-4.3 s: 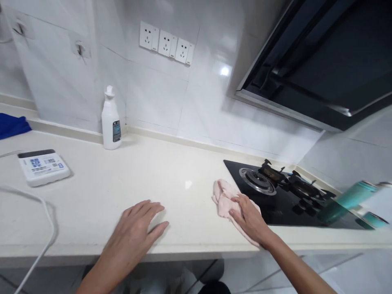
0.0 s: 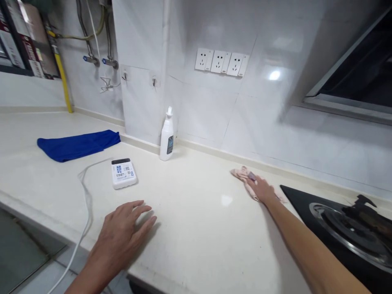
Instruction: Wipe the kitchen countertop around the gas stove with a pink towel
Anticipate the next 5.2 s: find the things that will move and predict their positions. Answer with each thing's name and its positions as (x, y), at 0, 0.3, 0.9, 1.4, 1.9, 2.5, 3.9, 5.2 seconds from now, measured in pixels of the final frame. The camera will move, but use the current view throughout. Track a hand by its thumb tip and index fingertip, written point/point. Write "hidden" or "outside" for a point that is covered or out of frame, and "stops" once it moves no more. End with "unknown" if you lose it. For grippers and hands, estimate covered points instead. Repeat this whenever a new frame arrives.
pink towel: hidden hidden (183, 274) (254, 209) (275, 206) outside outside (212, 284)
left hand: (151, 219)/(150, 211) (154, 218)/(154, 211) (146, 221)/(151, 216) (149, 215)/(151, 213) (151, 211)/(148, 208) (156, 219)/(157, 211) (159, 219)/(155, 214) outside/(213, 264)

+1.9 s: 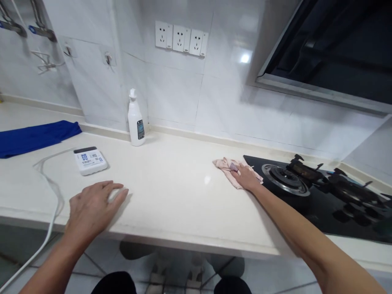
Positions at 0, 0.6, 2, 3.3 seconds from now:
pink towel: (236, 171) (229, 224) (325, 265) (182, 228)
left hand: (123, 189)/(122, 189) (129, 193)/(130, 189) (131, 193)/(130, 192) (172, 242)/(182, 216)
right hand: (232, 172)/(233, 165) (219, 241)/(222, 216) (338, 275)/(326, 260) outside

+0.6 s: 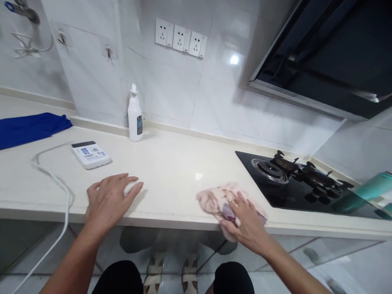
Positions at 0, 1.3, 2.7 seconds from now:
pink towel: (228, 207) (299, 233) (189, 213)
left hand: (139, 183)/(137, 181) (141, 183)/(136, 183) (180, 225)/(188, 202)
right hand: (221, 221)/(222, 201) (308, 239)/(300, 229) (290, 282)/(280, 280)

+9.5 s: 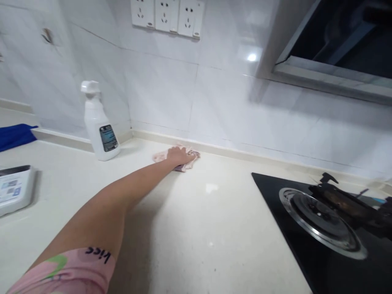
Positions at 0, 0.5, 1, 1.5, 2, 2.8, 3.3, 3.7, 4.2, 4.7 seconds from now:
pink towel: (179, 158) (243, 190) outside outside outside outside (212, 216) outside outside outside
left hand: (188, 158)/(184, 152) (262, 195)/(258, 184) outside outside outside/(220, 280) outside/(44, 254) outside/(48, 247) (19, 269)/(54, 237) (11, 282)/(31, 259) unknown

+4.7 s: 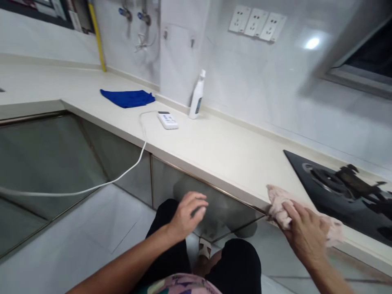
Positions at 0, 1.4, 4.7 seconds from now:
pink towel: (297, 216) (151, 151) (198, 157)
left hand: (203, 208)/(207, 208) (153, 142)/(142, 144) (218, 176)/(206, 151)

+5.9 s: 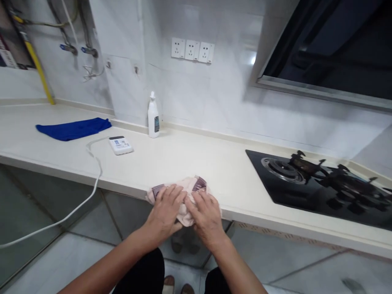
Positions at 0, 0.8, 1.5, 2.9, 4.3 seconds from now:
pink towel: (183, 198) (234, 206) (235, 204) (276, 208) (387, 273)
left hand: (183, 216)/(187, 193) (230, 191)/(228, 183) (200, 179)/(198, 178) (221, 198)/(221, 188) (221, 196)/(220, 187)
right hand: (190, 209)/(185, 198) (248, 183)/(250, 180) (223, 216)/(226, 200) (262, 216)/(266, 203) outside

